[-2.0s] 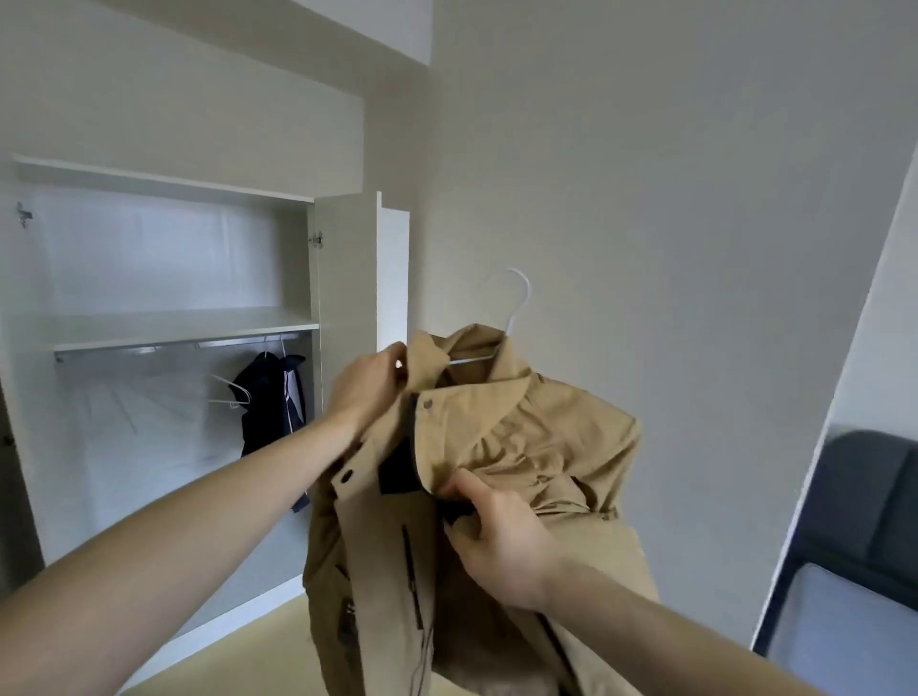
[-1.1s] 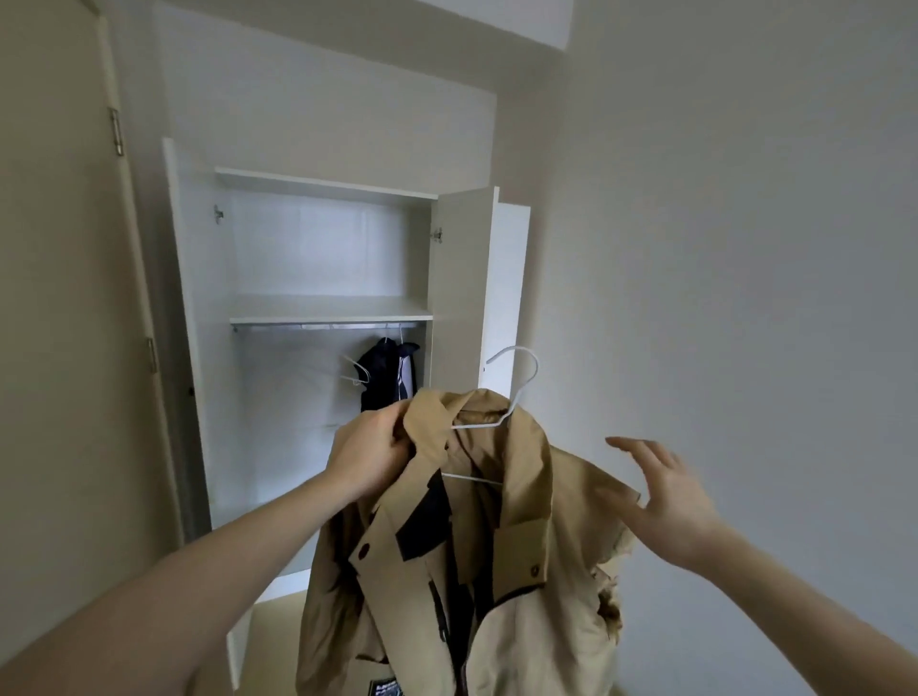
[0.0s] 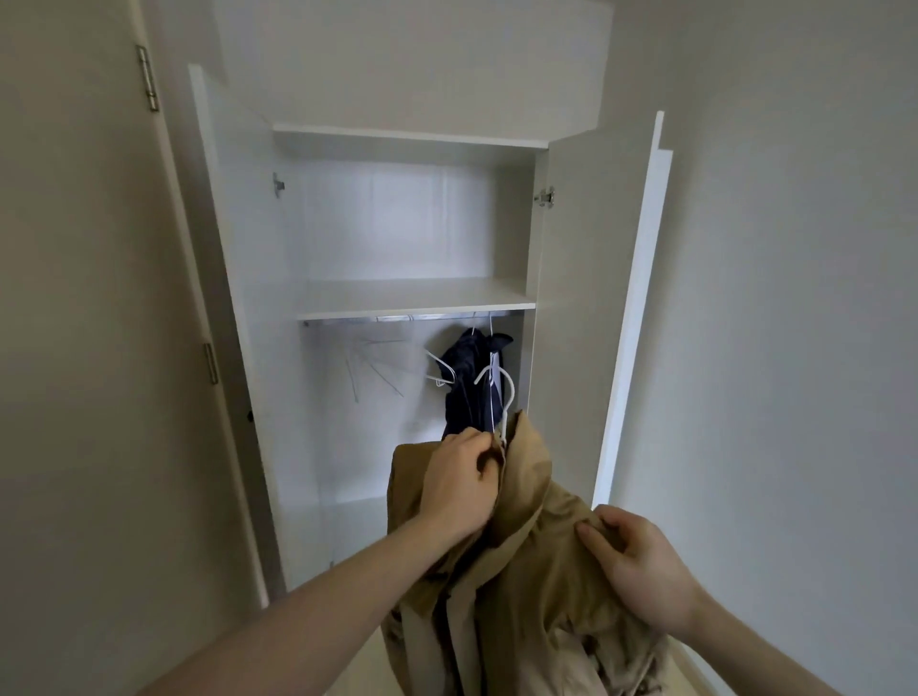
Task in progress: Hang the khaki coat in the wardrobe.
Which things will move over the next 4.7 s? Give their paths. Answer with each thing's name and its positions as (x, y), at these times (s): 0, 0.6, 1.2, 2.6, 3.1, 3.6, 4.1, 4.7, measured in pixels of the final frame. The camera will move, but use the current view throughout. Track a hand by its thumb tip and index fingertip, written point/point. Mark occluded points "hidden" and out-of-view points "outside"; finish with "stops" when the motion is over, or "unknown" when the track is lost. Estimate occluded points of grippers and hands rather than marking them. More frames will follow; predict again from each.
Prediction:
khaki coat on a hanger: (516, 567) (527, 461) (486, 421) (476, 401) (431, 399) (428, 390) (444, 391) (451, 389)
bunch of white wire hangers: (439, 367) (439, 367) (439, 367) (403, 370) (384, 362) (381, 365) (391, 366) (384, 351)
left hand: (491, 451)/(500, 466) (497, 391)/(509, 385) (431, 368)/(434, 354) (416, 373)/(409, 365) (395, 372)/(390, 358) (390, 371)/(387, 363) (391, 371)/(393, 362) (401, 366)/(400, 365)
right hand: (580, 528)/(602, 558) (561, 426)/(556, 437) (523, 406)/(517, 405) (495, 384)/(489, 384) (444, 365)/(439, 364) (437, 351)/(434, 354) (453, 343)/(450, 348) (458, 353)/(460, 347)

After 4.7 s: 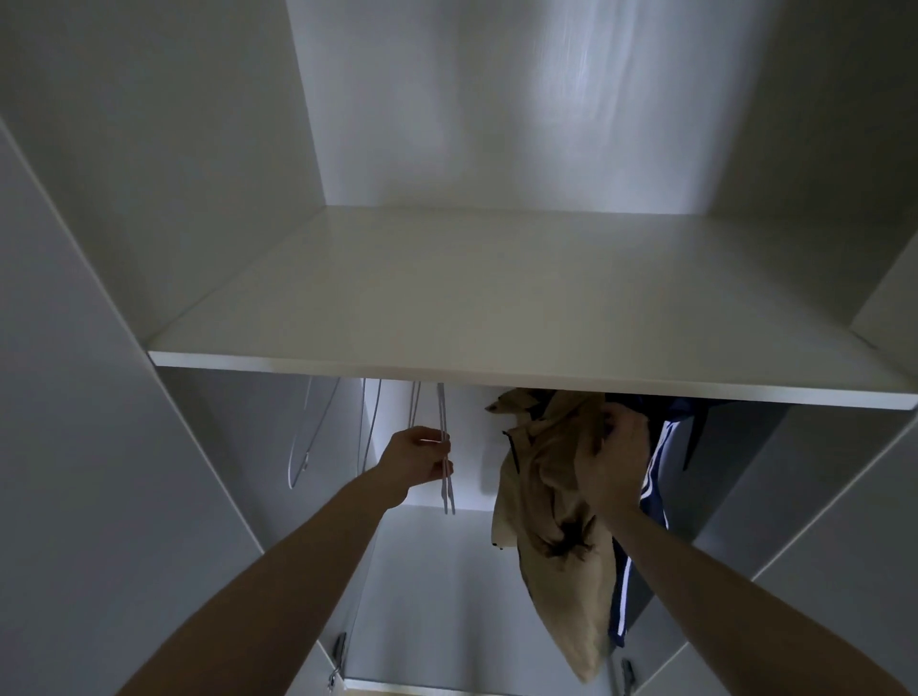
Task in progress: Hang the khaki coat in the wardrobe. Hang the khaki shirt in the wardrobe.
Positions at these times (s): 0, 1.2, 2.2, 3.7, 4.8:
khaki coat on a hanger: (556, 524) (520, 533) stops
white wire hanger: (445, 452) (480, 427) (475, 492) hidden hidden
bunch of white wire hangers: (416, 409) (418, 446) (442, 424) stops
left hand: (447, 453)/(448, 445) (422, 446)/(424, 446) (413, 524)/(413, 495) unknown
right hand: (591, 440)/(600, 421) (492, 456)/(485, 471) (507, 587)/(482, 590) unknown

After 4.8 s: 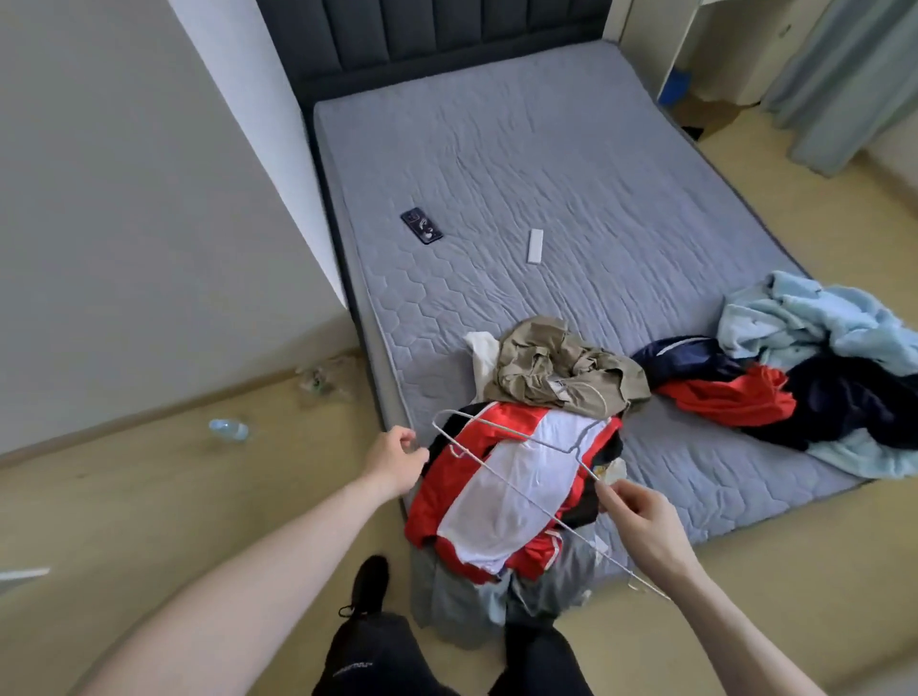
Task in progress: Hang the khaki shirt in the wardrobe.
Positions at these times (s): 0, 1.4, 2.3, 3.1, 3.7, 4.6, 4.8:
khaki hooded shirt: (562, 370) (574, 375) (385, 493) outside outside (156, 613) (180, 569)
white wire hanger: (552, 481) (635, 457) (369, 559) (169, 672) outside hidden outside
left hand: (424, 456)/(414, 443) (513, 431)/(533, 421) (229, 656)/(215, 589) outside unknown
right hand: (596, 480)/(617, 520) (620, 427)/(622, 464) (364, 530)/(346, 535) (139, 669)/(165, 668) outside unknown

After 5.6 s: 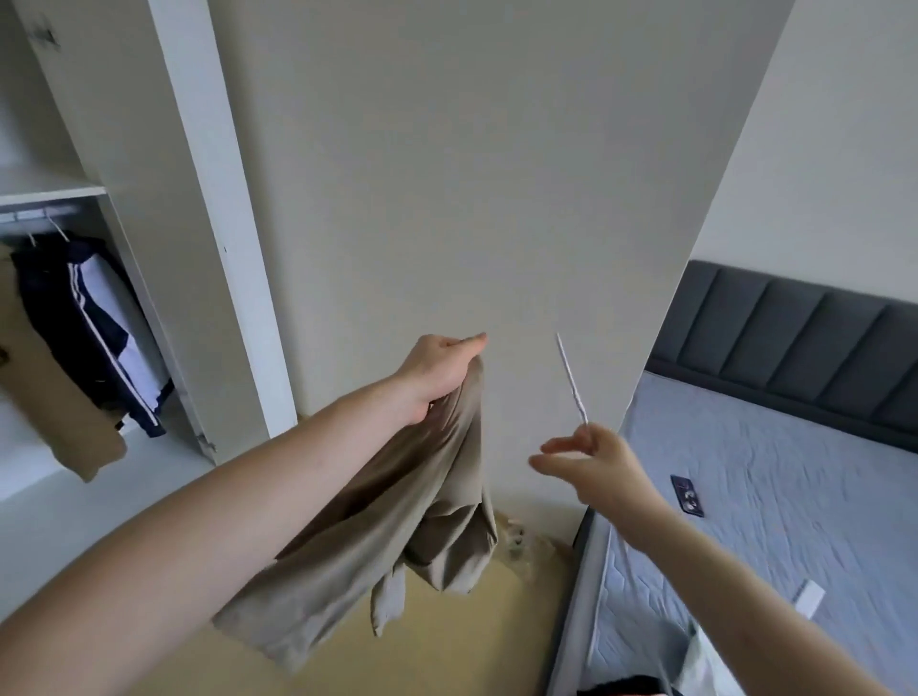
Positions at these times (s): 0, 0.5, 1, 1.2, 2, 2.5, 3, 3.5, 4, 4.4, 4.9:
khaki hooded shirt: (402, 509) (487, 532) (545, 566) (530, 576) (450, 517) (414, 531) (474, 589) (505, 545) (500, 538) (508, 538) (474, 599)
white wire hanger: (610, 495) (582, 451) (605, 454) (638, 463) (550, 496) (544, 475) (539, 471) (567, 473) (564, 459) (582, 473) (526, 503)
left hand: (489, 334)/(468, 364) (470, 407)/(467, 387) (471, 552)/(469, 555) (428, 479)/(431, 488) (520, 340)/(523, 351) (475, 370)/(488, 366) (462, 489)/(441, 507) (515, 538)/(514, 543) (491, 532)/(499, 544) (488, 551)/(487, 536) (479, 488)/(463, 480)
right hand: (529, 462)/(564, 456) (524, 434)/(519, 427) (580, 439)/(578, 425) (628, 460)/(641, 448) (535, 434)/(517, 418) (495, 425)/(533, 415) (526, 440)/(547, 430) (558, 436)/(581, 433) (566, 421)/(589, 416) (583, 417)/(601, 417) (488, 504)/(534, 479)

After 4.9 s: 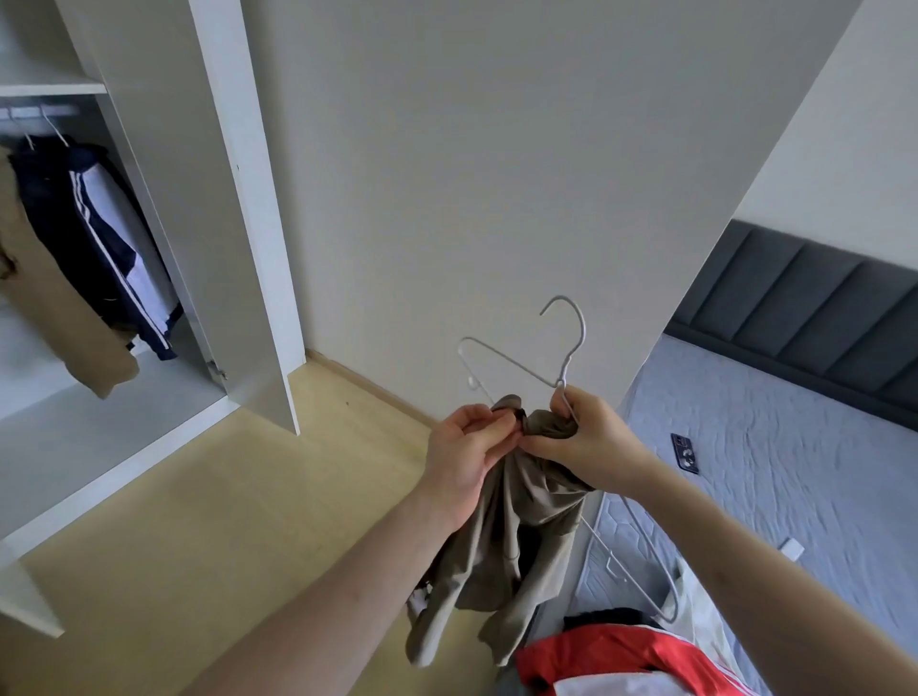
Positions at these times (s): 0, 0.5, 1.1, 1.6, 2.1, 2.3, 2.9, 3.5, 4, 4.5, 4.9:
khaki hooded shirt: (502, 531) (494, 550) (525, 563) (488, 567) (449, 509) (444, 495) (397, 470) (462, 463) (516, 420) (519, 450) (475, 431)
white wire hanger: (559, 445) (553, 425) (561, 439) (623, 478) (575, 465) (593, 465) (597, 471) (528, 456) (568, 400) (609, 405) (620, 353)
left hand: (511, 427)/(496, 418) (471, 475)/(454, 468) (444, 525)/(449, 523) (403, 445)/(414, 440) (393, 326)/(400, 342) (391, 312)/(410, 320) (444, 303)/(437, 319) (526, 280)/(504, 323) (504, 322)/(538, 310) (566, 286)/(542, 285) (540, 244)/(517, 247)
right hand: (520, 443)/(569, 422) (537, 417)/(574, 413) (557, 451)/(604, 436) (607, 449)/(665, 468) (584, 425)/(637, 464) (599, 420)/(643, 461) (610, 420)/(662, 475) (541, 385)/(571, 448) (623, 346)/(624, 421) (655, 340)/(676, 415) (578, 478)/(591, 493)

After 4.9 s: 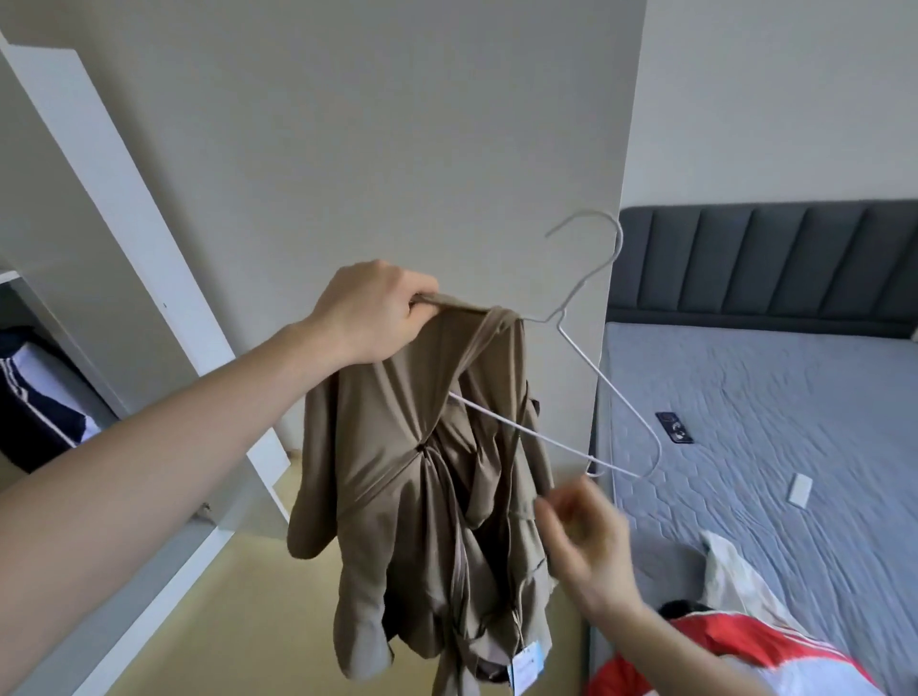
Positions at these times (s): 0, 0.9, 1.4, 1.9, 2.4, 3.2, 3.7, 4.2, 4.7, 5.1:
khaki hooded shirt: (427, 488) (393, 468) (402, 423) (454, 408) (630, 475) outside (730, 667) (695, 673) (700, 667) (702, 666)
white wire hanger: (531, 373) (380, 353) (399, 297) (485, 290) (655, 381) (823, 483) (622, 613) (585, 654) (596, 649) (596, 649)
left hand: (432, 303)/(412, 313) (269, 308)/(231, 337) (301, 290)/(269, 336) (383, 295)/(337, 336) (563, 385)/(517, 420) (795, 535)/(770, 589) (613, 659)/(627, 676) outside outside outside
right hand: (538, 497)/(554, 507) (568, 316)/(562, 329) (451, 298)/(426, 274) (481, 430)/(492, 412) (629, 537)/(629, 533) outside outside outside/(686, 693) outside outside

